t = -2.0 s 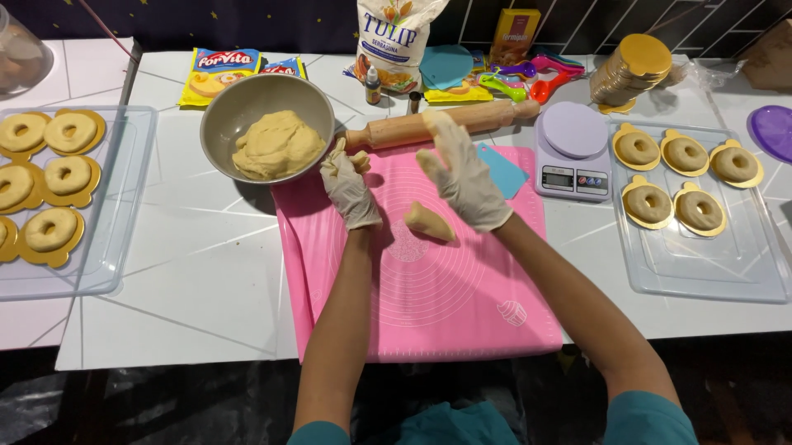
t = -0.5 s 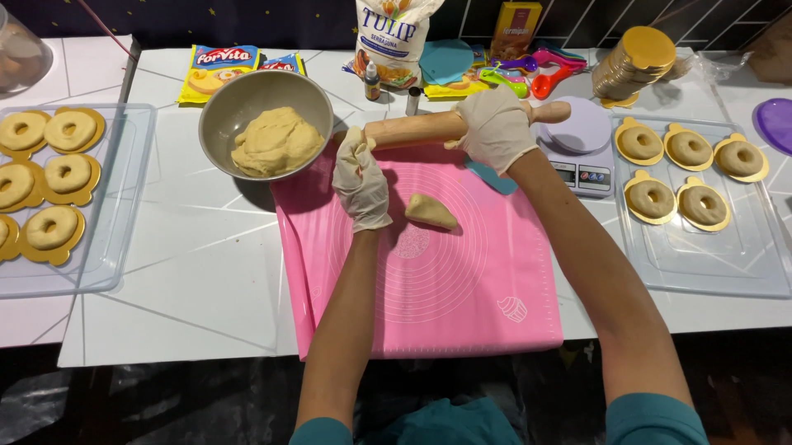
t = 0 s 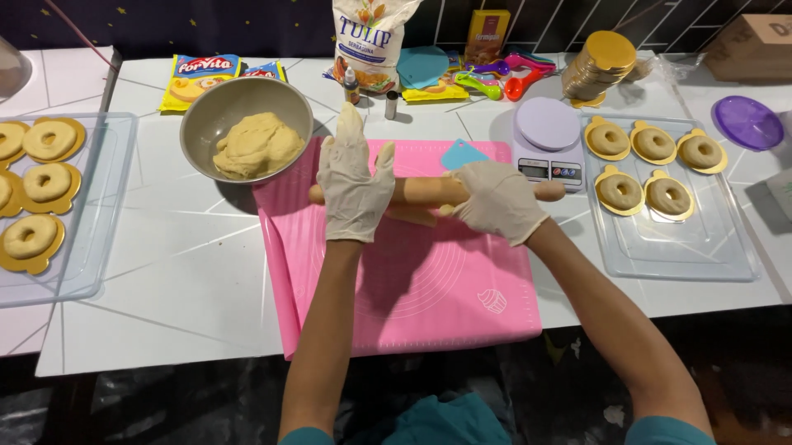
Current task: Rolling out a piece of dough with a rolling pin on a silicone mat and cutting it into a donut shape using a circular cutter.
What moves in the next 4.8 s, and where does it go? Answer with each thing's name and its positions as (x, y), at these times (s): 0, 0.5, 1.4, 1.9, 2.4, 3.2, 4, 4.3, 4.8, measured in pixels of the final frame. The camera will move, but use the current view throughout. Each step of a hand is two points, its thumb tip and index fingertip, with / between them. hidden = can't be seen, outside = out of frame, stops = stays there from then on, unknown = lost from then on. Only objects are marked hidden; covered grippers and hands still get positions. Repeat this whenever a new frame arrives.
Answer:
wooden rolling pin: (436, 192) (417, 193) (418, 186) (420, 195) (423, 224) (418, 191) (419, 197) (418, 174) (424, 224)
small piece of dough: (415, 215) (410, 214) (413, 204) (411, 215) (410, 208) (410, 210) (413, 215) (411, 189) (411, 208)
left hand: (389, 144)/(356, 113) (386, 156)/(353, 119) (387, 147)/(356, 109) (388, 167)/(358, 129) (395, 216)/(365, 176) (382, 163)/(355, 133) (388, 172)/(358, 137) (381, 135)/(347, 107) (394, 216)/(371, 174)
right hand: (443, 212)/(454, 179) (418, 196)/(429, 163) (430, 154)/(438, 137) (433, 168)/(445, 144) (438, 211)/(447, 177) (428, 162)/(444, 134) (429, 173)/(446, 142) (427, 140)/(442, 116) (440, 212)/(446, 173)

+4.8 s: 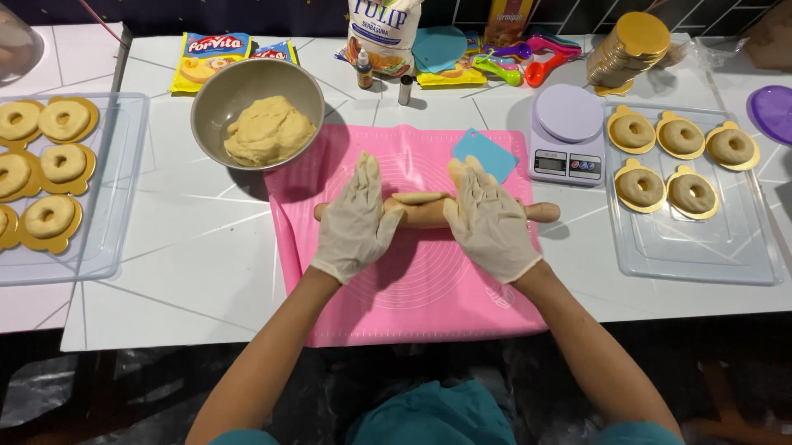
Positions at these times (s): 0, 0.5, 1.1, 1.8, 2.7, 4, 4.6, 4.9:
wooden rolling pin: (433, 215) (429, 180) (427, 202) (429, 206) (436, 217) (432, 245) (436, 257) (431, 207)
small piece of dough: (421, 198) (426, 198) (416, 219) (427, 193) (411, 198) (418, 214) (423, 205) (423, 205)
left hand: (403, 207)/(381, 163) (405, 162)/(391, 129) (434, 174)/(429, 169) (411, 159)/(401, 140) (405, 208)/(382, 178) (402, 272)/(372, 242) (404, 286)/(384, 223) (384, 235)/(375, 178)
right hand: (450, 203)/(457, 163) (441, 164)/(440, 130) (438, 194)/(444, 160) (439, 170)/(453, 145) (404, 180)/(398, 142) (388, 167)/(405, 165) (438, 199)/(439, 181) (464, 189)/(481, 208)

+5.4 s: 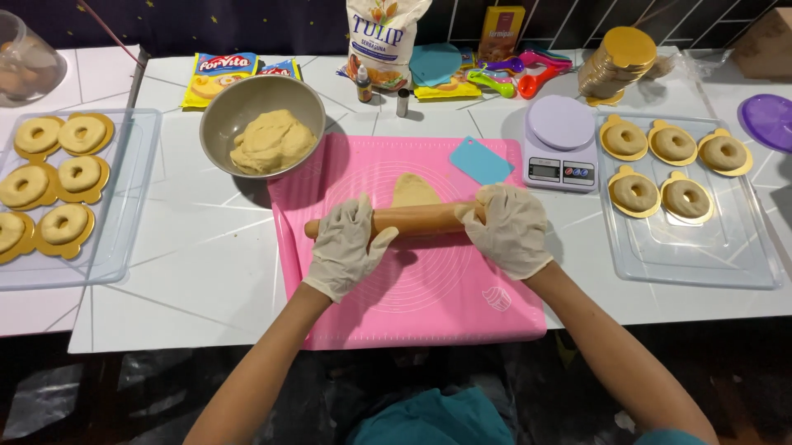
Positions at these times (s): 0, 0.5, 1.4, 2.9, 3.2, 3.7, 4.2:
wooden rolling pin: (427, 219) (425, 198) (427, 174) (423, 163) (424, 158) (431, 137) (419, 187)
small piece of dough: (416, 194) (419, 221) (417, 213) (416, 205) (416, 205) (416, 205) (416, 213)
left hand: (393, 234)/(365, 192) (393, 173)/(357, 144) (387, 126)/(360, 100) (399, 151)/(378, 115) (392, 188)/(381, 127) (394, 160)/(389, 111) (381, 190)/(366, 178)
right hand: (464, 211)/(482, 198) (455, 174)/(454, 155) (446, 124)/(470, 106) (439, 155)/(438, 131) (443, 180)/(443, 134) (453, 158)/(461, 123) (436, 198)/(433, 156)

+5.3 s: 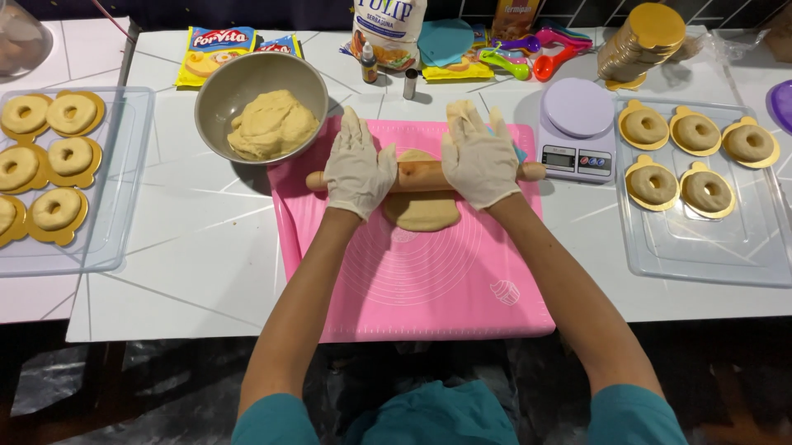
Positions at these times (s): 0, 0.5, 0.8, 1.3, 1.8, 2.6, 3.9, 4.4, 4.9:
wooden rolling pin: (426, 177) (430, 216) (427, 180) (428, 190) (432, 211) (434, 211) (436, 223) (430, 174) (438, 242)
small piece of dough: (422, 204) (420, 182) (423, 205) (422, 212) (421, 181) (423, 180) (424, 186) (424, 180) (424, 198)
left hand: (396, 147)/(362, 118) (404, 232)/(375, 193) (404, 145)/(365, 120) (409, 170)/(371, 136) (420, 225)/(382, 179) (418, 216)/(394, 182) (418, 249)/(398, 206) (410, 140)/(381, 115) (411, 263)/(390, 234)
right hand: (440, 136)/(450, 111) (455, 217)/(456, 196) (438, 141)/(452, 118) (442, 164)/(451, 138) (441, 215)/(456, 177) (454, 207)/(459, 175) (457, 230)/(463, 202) (438, 136)/(450, 113) (460, 250)/(467, 217)

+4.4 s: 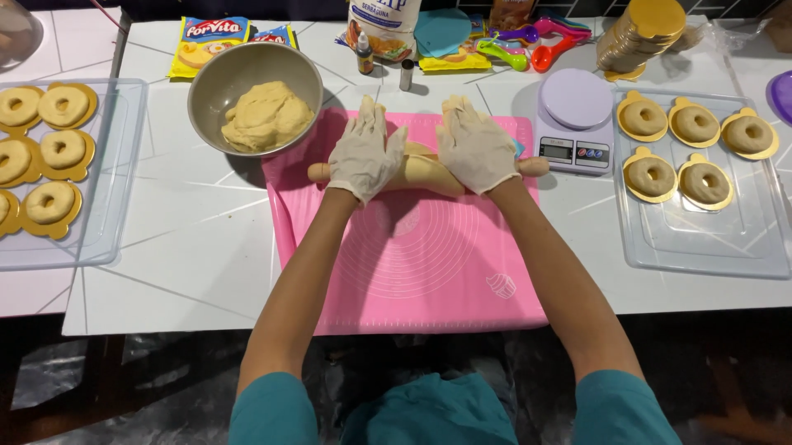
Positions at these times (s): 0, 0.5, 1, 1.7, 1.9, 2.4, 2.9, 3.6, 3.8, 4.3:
wooden rolling pin: (427, 168) (435, 236) (441, 255) (429, 213) (429, 193) stops
small piece of dough: (422, 174) (421, 192) (421, 192) (419, 180) (421, 174) (423, 177) (411, 176) stops
left hand: (407, 134)/(378, 109) (408, 257)/(386, 228) (403, 288)/(377, 256) (404, 224)/(362, 170) (393, 185)/(361, 135) (406, 200)/(376, 153) (462, 218)/(454, 215) (471, 217)/(462, 222) (486, 220)/(472, 220) (498, 241)/(483, 227)
right hand: (435, 130)/(447, 107) (457, 244)/(464, 211) (462, 233)/(470, 180) (458, 223)/(463, 173) (456, 192)/(458, 148) (445, 195)/(462, 150) (418, 187)/(437, 157) (435, 181)/(422, 159) (410, 171)/(431, 145) (474, 109)/(447, 107)

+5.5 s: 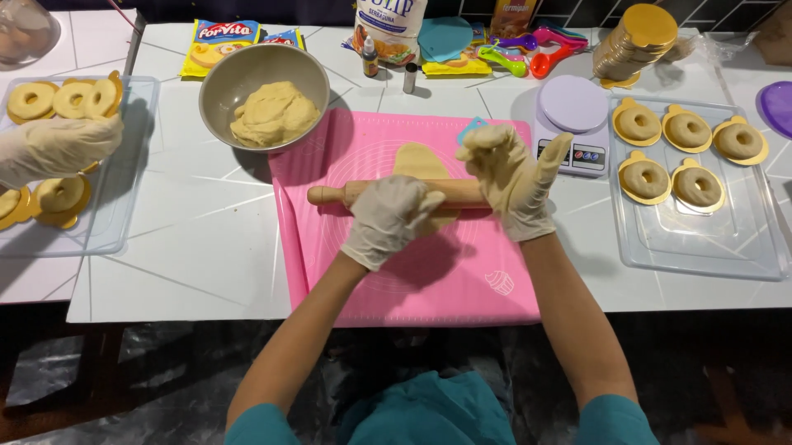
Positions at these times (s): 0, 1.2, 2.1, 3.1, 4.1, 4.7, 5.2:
wooden rolling pin: (433, 192) (431, 202) (431, 188) (432, 189) (432, 200) (431, 198) (433, 209)
small piece of dough: (421, 167) (425, 175) (425, 203) (426, 209) (423, 174) stops
left hand: (434, 213)/(422, 199) (390, 192)/(369, 202) (390, 160)/(368, 176) (394, 155)/(369, 172) (396, 171)/(369, 186) (390, 166)/(364, 185) (387, 213)/(366, 217)
right hand: (563, 143)/(483, 136) (487, 199)/(499, 206) (467, 163)/(476, 177) (466, 160)/(479, 175) (469, 174)/(482, 188) (467, 165)/(480, 182) (477, 198)/(490, 212)

